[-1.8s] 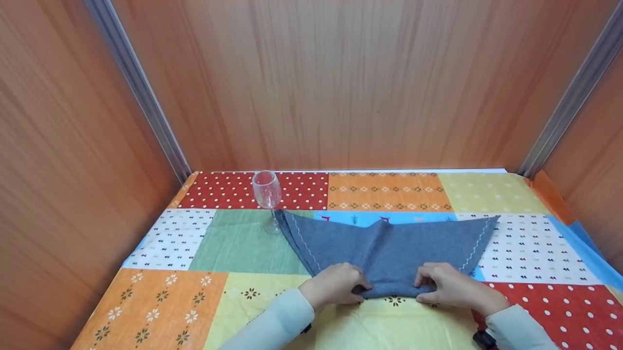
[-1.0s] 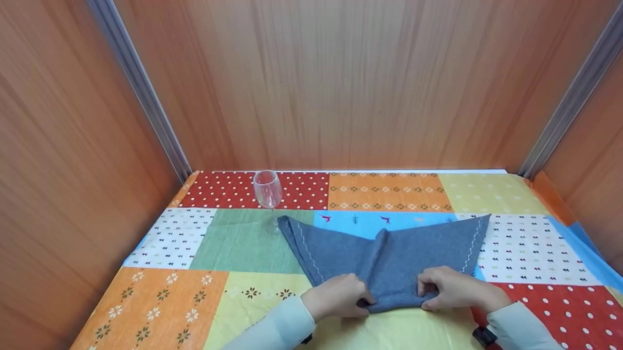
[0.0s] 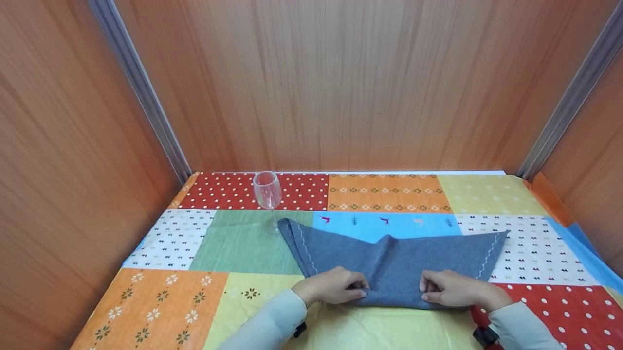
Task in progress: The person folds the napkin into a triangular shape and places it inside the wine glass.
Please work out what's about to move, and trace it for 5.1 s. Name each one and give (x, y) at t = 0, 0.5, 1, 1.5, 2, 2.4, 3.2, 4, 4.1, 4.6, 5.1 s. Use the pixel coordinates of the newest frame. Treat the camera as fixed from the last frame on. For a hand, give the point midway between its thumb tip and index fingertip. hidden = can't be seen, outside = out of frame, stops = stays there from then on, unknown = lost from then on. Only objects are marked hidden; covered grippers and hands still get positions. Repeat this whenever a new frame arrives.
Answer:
left hand: (363, 294) (357, 284) (350, 283) (340, 275) (350, 286) (354, 297) (356, 295) (353, 280) stops
right hand: (418, 297) (419, 295) (419, 295) (413, 291) (413, 290) (411, 290) (408, 296) (404, 280) (405, 278) stops

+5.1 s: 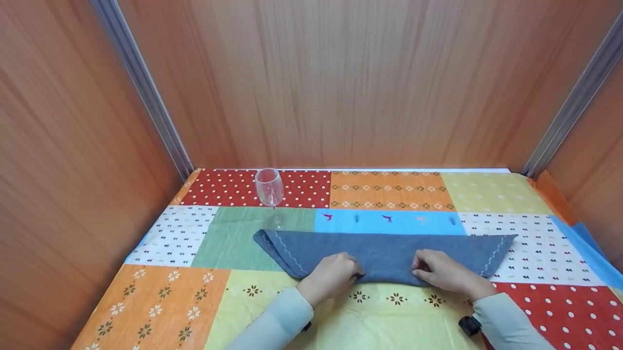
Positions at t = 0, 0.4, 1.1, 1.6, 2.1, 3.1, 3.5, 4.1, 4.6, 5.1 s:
left hand: (355, 276) (355, 278) (355, 274) (354, 265) (351, 259) (346, 263) (345, 265) (348, 269) (346, 256) (342, 247)
right hand: (408, 272) (409, 277) (409, 278) (410, 268) (409, 259) (409, 260) (408, 261) (409, 266) (409, 255) (406, 246)

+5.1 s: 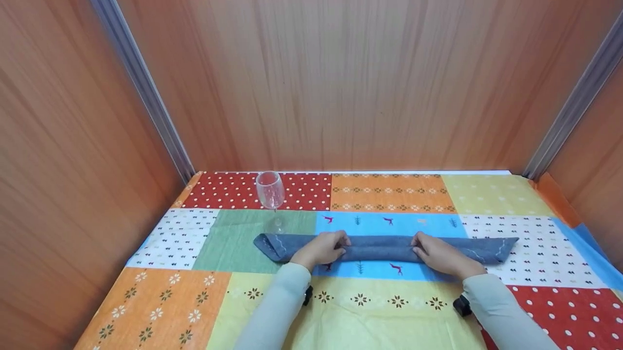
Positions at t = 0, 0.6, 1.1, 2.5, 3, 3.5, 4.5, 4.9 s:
blue-gray cloth napkin: (385, 249) (385, 251) (385, 266) (385, 269) (385, 265) stops
left hand: (343, 249) (341, 254) (341, 268) (341, 279) (340, 264) (338, 256) (362, 257) (362, 257)
right hand: (407, 249) (410, 253) (412, 269) (411, 278) (409, 265) (407, 261) (399, 259) (386, 264)

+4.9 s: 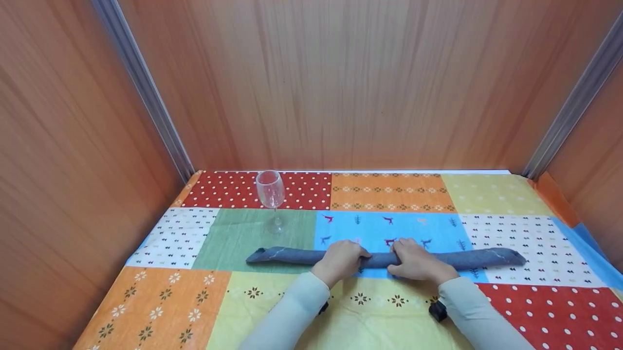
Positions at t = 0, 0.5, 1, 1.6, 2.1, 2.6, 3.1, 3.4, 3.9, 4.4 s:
blue-gray cloth napkin: (384, 260) (385, 259) (386, 247) (389, 224) (396, 211) (395, 220) (389, 223) (389, 223) (391, 226) (391, 232)
left hand: (362, 256) (370, 259) (370, 252) (378, 230) (390, 213) (394, 204) (393, 202) (392, 200) (395, 203) (394, 210)
right hand: (386, 263) (387, 260) (387, 250) (392, 230) (403, 212) (405, 204) (392, 208) (384, 212) (374, 233) (372, 239)

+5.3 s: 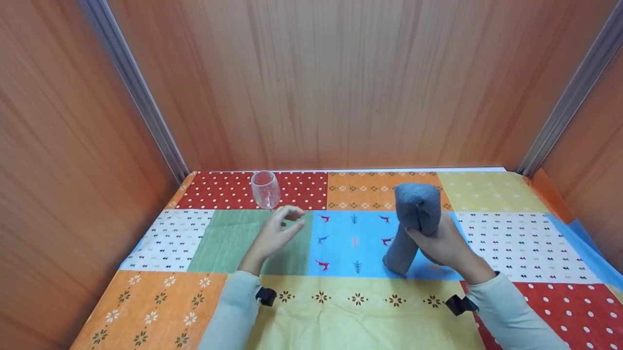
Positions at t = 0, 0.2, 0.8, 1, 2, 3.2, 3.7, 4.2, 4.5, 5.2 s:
blue-gray cloth napkin: (413, 223) (427, 218) (448, 216) (451, 216) (456, 218) (450, 222) (442, 225) (433, 226) (426, 230) (416, 227)
clear wine glass: (268, 199) (268, 199) (267, 200) (267, 200) (314, 203) (361, 219) stops
left hand: (301, 219) (284, 222) (266, 210) (266, 207) (312, 209) (359, 224) (350, 203) (385, 212) (400, 221) (391, 218)
right hand: (404, 225) (416, 217) (438, 212) (441, 211) (447, 217) (443, 221) (433, 221) (416, 225) (405, 227) (401, 226)

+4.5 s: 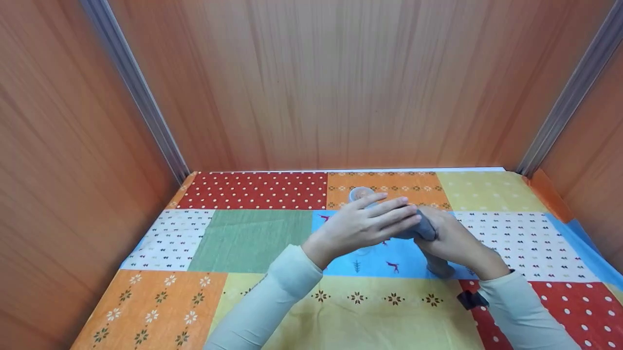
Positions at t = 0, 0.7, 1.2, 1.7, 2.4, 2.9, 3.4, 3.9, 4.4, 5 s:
blue-gray cloth napkin: (424, 229) (414, 226) (409, 212) (420, 209) (429, 190) (426, 169) (410, 149) (398, 158) (396, 165) (396, 171)
left hand: (399, 220) (390, 217) (381, 204) (381, 205) (387, 212) (379, 192) (364, 173) (356, 177) (354, 184) (361, 180)
right hand: (404, 226) (400, 225) (398, 244) (391, 225) (397, 210) (389, 196) (372, 175) (364, 179) (361, 188) (361, 192)

